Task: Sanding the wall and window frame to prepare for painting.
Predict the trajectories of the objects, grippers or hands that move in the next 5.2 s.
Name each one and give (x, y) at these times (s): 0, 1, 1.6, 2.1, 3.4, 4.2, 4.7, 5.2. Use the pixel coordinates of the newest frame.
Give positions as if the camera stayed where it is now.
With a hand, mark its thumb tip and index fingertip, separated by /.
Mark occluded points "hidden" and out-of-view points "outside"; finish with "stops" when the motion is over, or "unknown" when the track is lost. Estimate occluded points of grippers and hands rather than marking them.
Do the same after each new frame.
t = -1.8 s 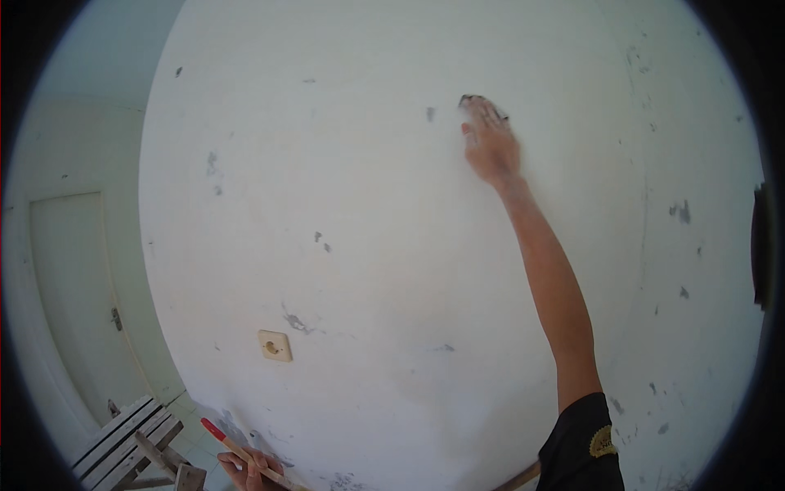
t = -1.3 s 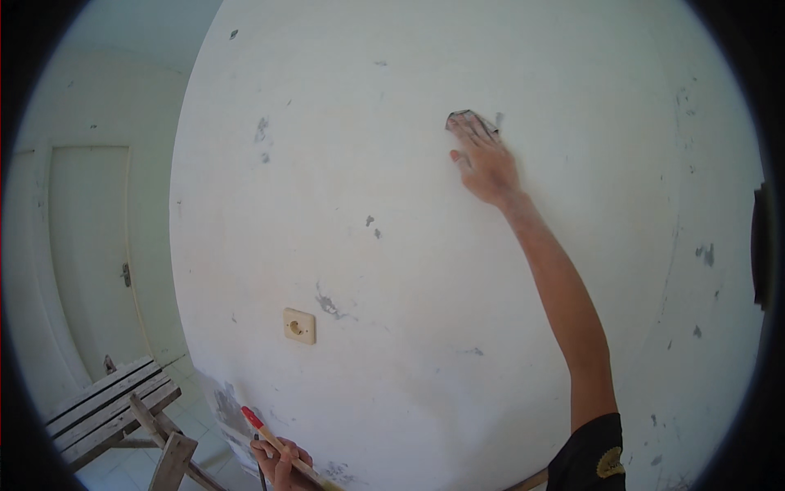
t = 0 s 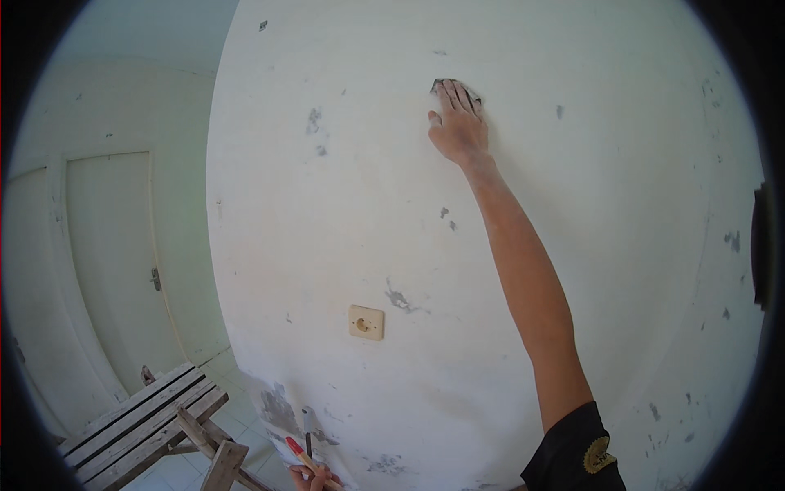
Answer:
folded grey sandpaper: (455, 91) (513, 260) (487, 407) (523, 337) (512, 410) (522, 402) (554, 401) (525, 447)
paintbrush with red-tipped wooden handle: (316, 470) (325, 490) outside outside outside outside outside outside
left hand: (321, 467)/(313, 467) (325, 479)/(315, 479) outside outside outside outside outside outside
right hand: (427, 118)/(437, 86) (500, 296)/(498, 264) (490, 423)/(475, 405) (514, 367)/(516, 340) (503, 430)/(507, 405) (518, 423)/(519, 401) (544, 421)/(551, 403) (535, 446)/(529, 445)

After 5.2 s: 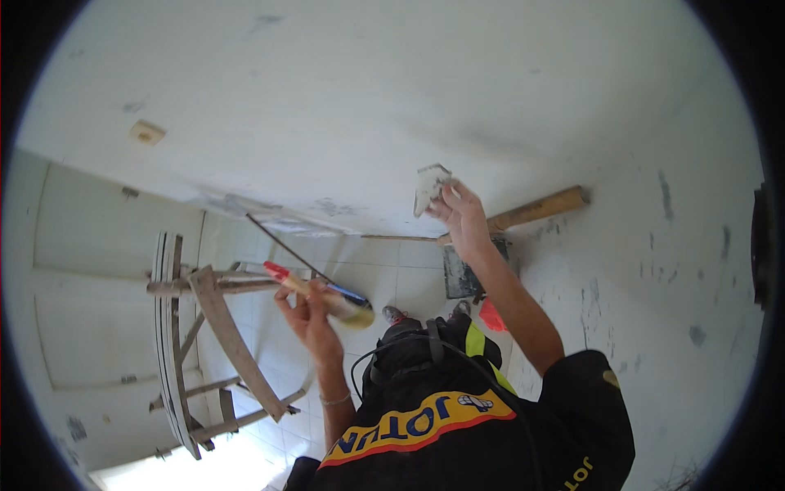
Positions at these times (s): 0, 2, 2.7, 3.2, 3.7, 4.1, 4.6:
folded grey sandpaper: (429, 188) (402, 294) (408, 369) (385, 462) outside outside outside
paintbrush with red-tipped wooden handle: (319, 296) (345, 263) (373, 329) (381, 415) (400, 446) (433, 393) (465, 296)
left hand: (311, 291)/(297, 285) (335, 254)/(330, 241) (364, 321)/(364, 300) (385, 415)/(390, 403) (409, 450)/(416, 441) (444, 389)/(446, 380) (470, 288)/(476, 259)
right hand: (445, 188)/(439, 182) (401, 293)/(397, 286) (419, 379)/(418, 362) (387, 471)/(385, 463) outside outside outside

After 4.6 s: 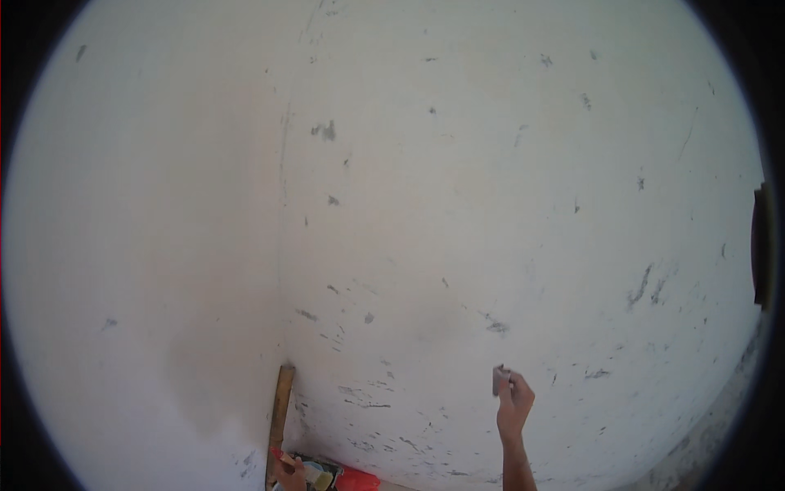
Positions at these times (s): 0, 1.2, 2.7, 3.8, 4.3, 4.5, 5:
folded grey sandpaper: (500, 379) (499, 229) (404, 149) (375, 202) (416, 341) (453, 411) outside
paintbrush with red-tipped wooden handle: (302, 470) (305, 460) (291, 433) (262, 431) (252, 425) (287, 432) (378, 437)
left hand: (297, 463)/(279, 449) (308, 454)/(291, 444) (300, 434)/(284, 421) (268, 429)/(265, 429) (272, 433)/(263, 426) (281, 433)/(273, 428) (380, 441)/(378, 432)
right hand: (505, 379)/(502, 374) (494, 263)/(490, 231) (409, 178)/(396, 155) (379, 231)/(362, 211) (420, 352)/(411, 350) (451, 425)/(447, 416) outside/(506, 488)

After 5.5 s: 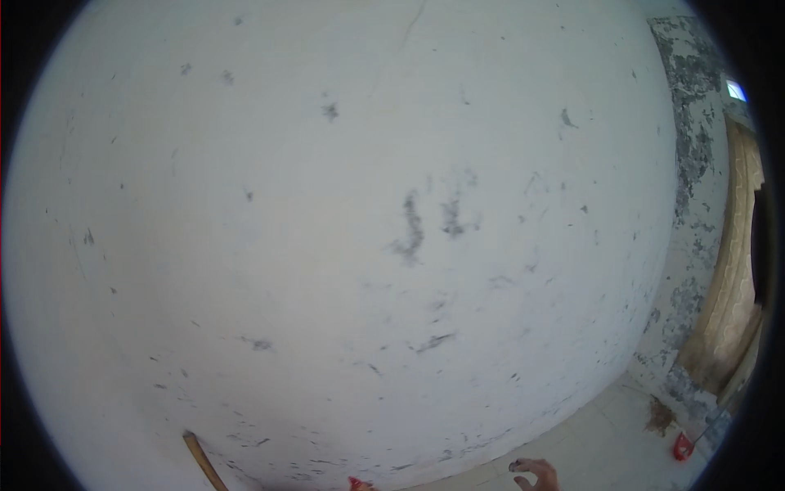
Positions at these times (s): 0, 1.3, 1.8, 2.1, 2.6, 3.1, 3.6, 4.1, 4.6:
folded grey sandpaper: (519, 466) hidden (655, 318) (670, 328) (709, 377) (685, 324) (696, 338) hidden hidden
paintbrush with red-tipped wooden handle: (361, 486) (621, 346) (605, 370) (624, 363) (697, 315) (646, 303) (698, 240) (720, 216) (720, 213)
left hand: (373, 487)/(366, 480) (623, 345)/(622, 343) (606, 362)/(596, 359) (623, 358)/(619, 354) (700, 315)/(697, 311) (647, 300)/(643, 295) (698, 243)/(697, 240) (717, 215)/(719, 217) (720, 215)/(722, 213)
right hand: (519, 481)/(517, 471) (652, 407)/(650, 400) (661, 323)/(656, 320) (674, 334)/(670, 331) (709, 377)/(708, 379) (687, 327)/(684, 325) (694, 338)/(693, 336) (727, 217)/(725, 220) (708, 272)/(707, 270)

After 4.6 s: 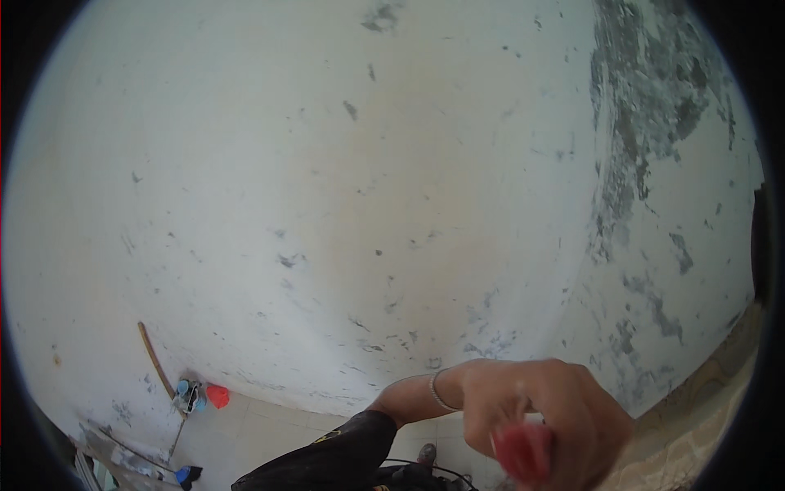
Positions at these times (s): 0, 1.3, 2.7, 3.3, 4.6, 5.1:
paintbrush with red-tipped wooden handle: (525, 454) hidden (276, 398) outside hidden hidden
left hand: (503, 463)/(529, 471) (298, 413)/(305, 401) (266, 393)/(265, 392) outside unknown
right hand: (538, 461)/(541, 455) (386, 413)/(391, 411) (321, 391)/(316, 385) (244, 467)/(249, 476) unknown

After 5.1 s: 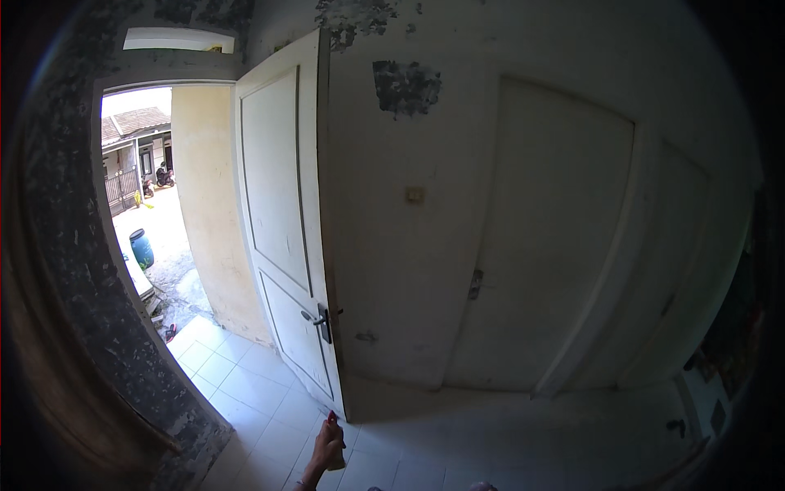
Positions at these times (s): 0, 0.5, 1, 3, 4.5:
folded grey sandpaper: (482, 487) hidden hidden (435, 328) (446, 351)
paintbrush with red-tipped wooden handle: (335, 442) (311, 269) (305, 255) (363, 169) (388, 208)
white panelled door with dark handle: (287, 239) (283, 203) (264, 176) (303, 166) (303, 166)
left hand: (343, 429)/(337, 427) (332, 267)/(310, 257) (327, 254)/(307, 249) (361, 163)/(357, 165) (386, 207)/(384, 205)
right hand: (491, 477)/(482, 485) (478, 413)/(470, 419) (455, 338)/(451, 346) (440, 324)/(436, 327) (455, 344)/(450, 346)

